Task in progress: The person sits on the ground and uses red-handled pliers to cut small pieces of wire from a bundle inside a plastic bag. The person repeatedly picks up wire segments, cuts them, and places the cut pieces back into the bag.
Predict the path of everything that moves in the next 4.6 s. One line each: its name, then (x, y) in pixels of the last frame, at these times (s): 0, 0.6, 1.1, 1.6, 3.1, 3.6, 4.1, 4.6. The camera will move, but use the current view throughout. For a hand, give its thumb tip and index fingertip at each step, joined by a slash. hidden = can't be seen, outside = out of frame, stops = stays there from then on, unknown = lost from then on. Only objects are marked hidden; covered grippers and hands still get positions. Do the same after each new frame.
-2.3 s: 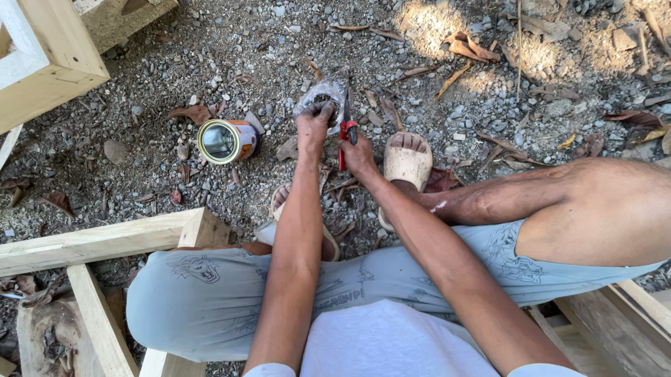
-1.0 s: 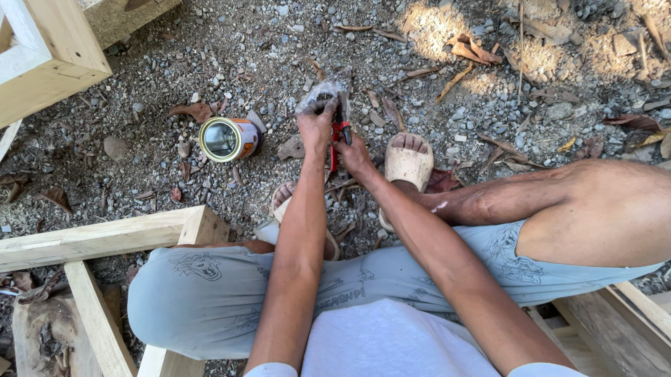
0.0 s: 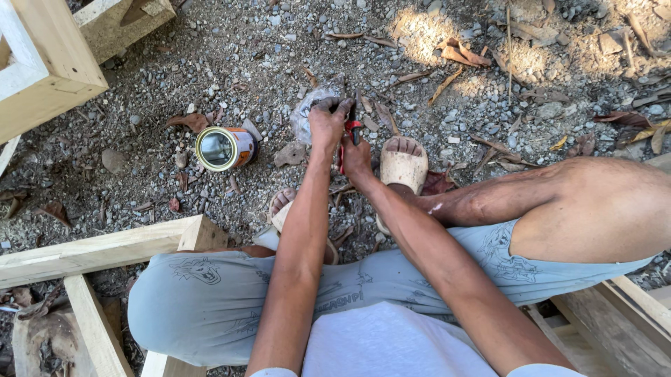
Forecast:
red-handled pliers: (349, 125) (362, 122) (364, 118) (370, 115) (329, 134) (330, 134) (340, 130) (343, 124)
left hand: (350, 102)/(346, 103) (293, 109)/(299, 114) (220, 134)/(224, 142) (317, 130)/(320, 115) (317, 111)/(311, 110) (320, 112)/(313, 112) (330, 110)/(327, 107) (322, 102)/(324, 94)
right hand: (344, 132)/(342, 145) (352, 127)/(349, 138) (354, 123)/(351, 134) (361, 120)/(357, 132) (327, 155)/(327, 152) (327, 151)/(327, 144) (332, 141)/(325, 154) (338, 137)/(332, 148)

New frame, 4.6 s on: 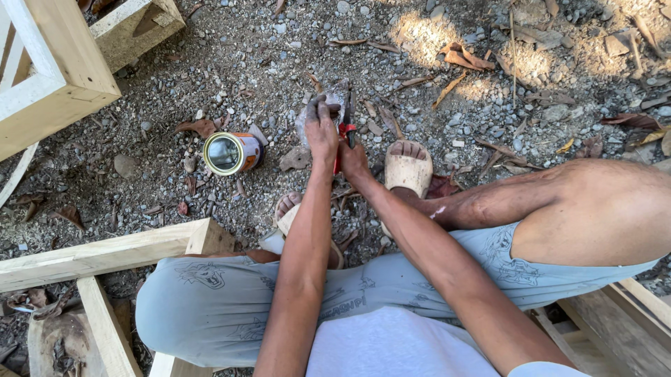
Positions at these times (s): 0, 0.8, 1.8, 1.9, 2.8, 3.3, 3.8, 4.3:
red-handled pliers: (346, 127) (367, 125) (372, 131) (372, 125) (368, 127) (365, 125) (362, 127) (360, 128)
left hand: (325, 105)/(327, 97) (305, 104)/(309, 102) (332, 137)/(328, 128) (329, 143)/(319, 129) (326, 138)/(321, 134) (324, 133)/(320, 123) stops
right hand: (341, 139)/(336, 151) (357, 132)/(353, 146) (363, 133)/(359, 149) (363, 135)/(360, 149) (357, 134)/(355, 147) (354, 135)/(354, 146) stops

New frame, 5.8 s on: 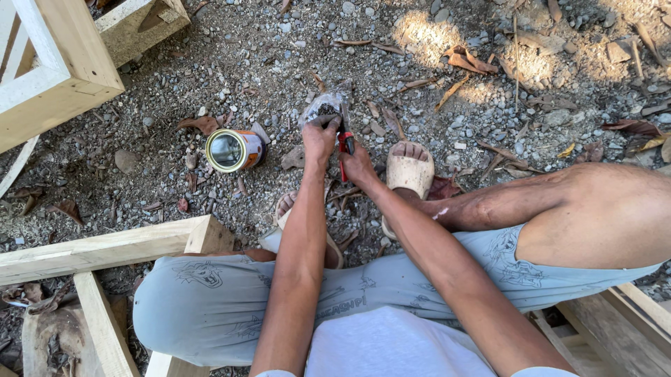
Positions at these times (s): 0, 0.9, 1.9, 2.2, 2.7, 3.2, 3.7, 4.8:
red-handled pliers: (345, 135) (358, 129) (380, 118) (380, 119) (369, 126) (367, 126) (360, 130) (337, 140)
left hand: (337, 119)/(334, 117) (354, 108)/(352, 105) (238, 141)/(228, 146) (265, 124)/(261, 123) (327, 137)/(324, 129) (327, 131)/(325, 127) (323, 130)/(321, 120) (325, 128)/(319, 119)
right hand: (342, 155)/(343, 151) (351, 139)/(347, 151) (373, 120)/(367, 133) (372, 122)/(366, 134) (361, 135)/(361, 138) (357, 139)/(357, 141) (352, 145)/(355, 149) (340, 161)/(344, 158)

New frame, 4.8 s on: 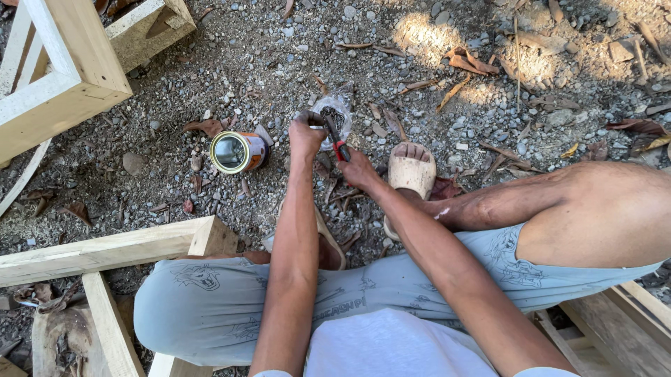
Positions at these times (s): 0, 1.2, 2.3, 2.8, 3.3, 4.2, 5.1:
red-handled pliers: (338, 142) (346, 134) (358, 132) (392, 130) (380, 127) (374, 128) (363, 130)
left hand: (325, 131)/(319, 122) (339, 123)/(335, 115) (349, 116)/(348, 113) (263, 120)/(259, 120) (289, 123)/(284, 123) (333, 128)/(329, 120) (332, 114)/(333, 111)
right hand: (341, 164)/(344, 161) (345, 154)/(348, 151) (354, 144)/(353, 155) (380, 131)/(372, 139) (371, 129)/(369, 142) (365, 137)/(365, 148) (356, 148)/(355, 153)

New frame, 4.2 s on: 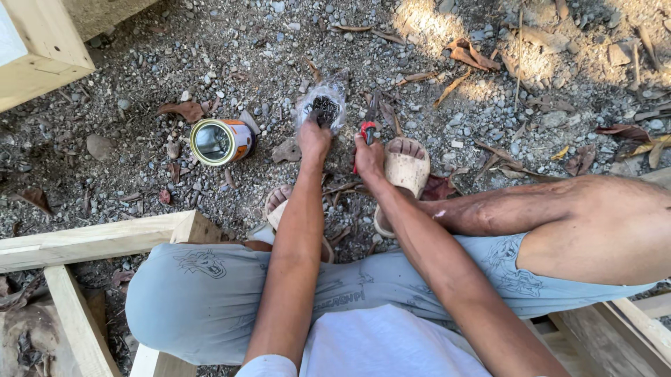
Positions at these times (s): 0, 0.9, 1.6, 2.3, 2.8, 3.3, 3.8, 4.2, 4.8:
red-handled pliers: (368, 126) (356, 128) (342, 126) (340, 127) (341, 126) (354, 123) (348, 125) (371, 117) (373, 115)
left hand: (324, 123)/(321, 114) (325, 109)/(325, 105) (325, 106)/(323, 103) (331, 110)/(329, 107) (332, 111)/(331, 108) (351, 103)/(348, 96) (338, 108)/(337, 102) (224, 123)/(217, 117) (315, 121)/(314, 116)
right hand: (357, 135)/(357, 146) (348, 145)/(347, 150) (336, 144)/(336, 148) (335, 148)/(337, 145) (334, 143)/(334, 148) (346, 132)/(344, 141) (343, 136)/(350, 144) (359, 122)/(357, 133) (361, 123)/(359, 134)

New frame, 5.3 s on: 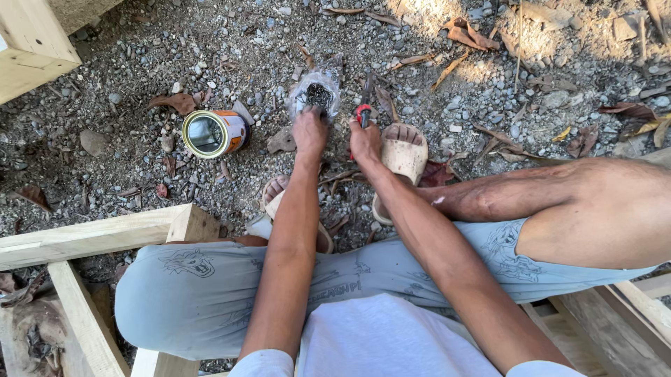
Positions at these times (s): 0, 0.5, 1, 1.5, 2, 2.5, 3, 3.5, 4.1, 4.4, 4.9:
red-handled pliers: (364, 109) (362, 109) (360, 109) (345, 115) (333, 116) (335, 118) (342, 116) (341, 114) (345, 112) (353, 109) (384, 109)
left hand: (323, 120)/(321, 114) (323, 116)/(320, 110) (323, 109)/(320, 103) (325, 97)/(322, 95) (323, 98)/(319, 94) (327, 98)/(324, 96) (330, 99)/(332, 96) (325, 96)/(324, 83) (335, 97)/(333, 87) (337, 93)/(335, 84) (218, 126)/(211, 123)
right hand: (352, 121)/(355, 131) (351, 120)/(354, 131) (350, 122)/(353, 131) (338, 133)/(340, 137) (332, 138)/(333, 139) (332, 138)/(334, 134) (333, 127)/(328, 140) (331, 130)/(330, 138) (339, 128)/(341, 133) (345, 122)/(346, 131) (373, 109)/(366, 121)

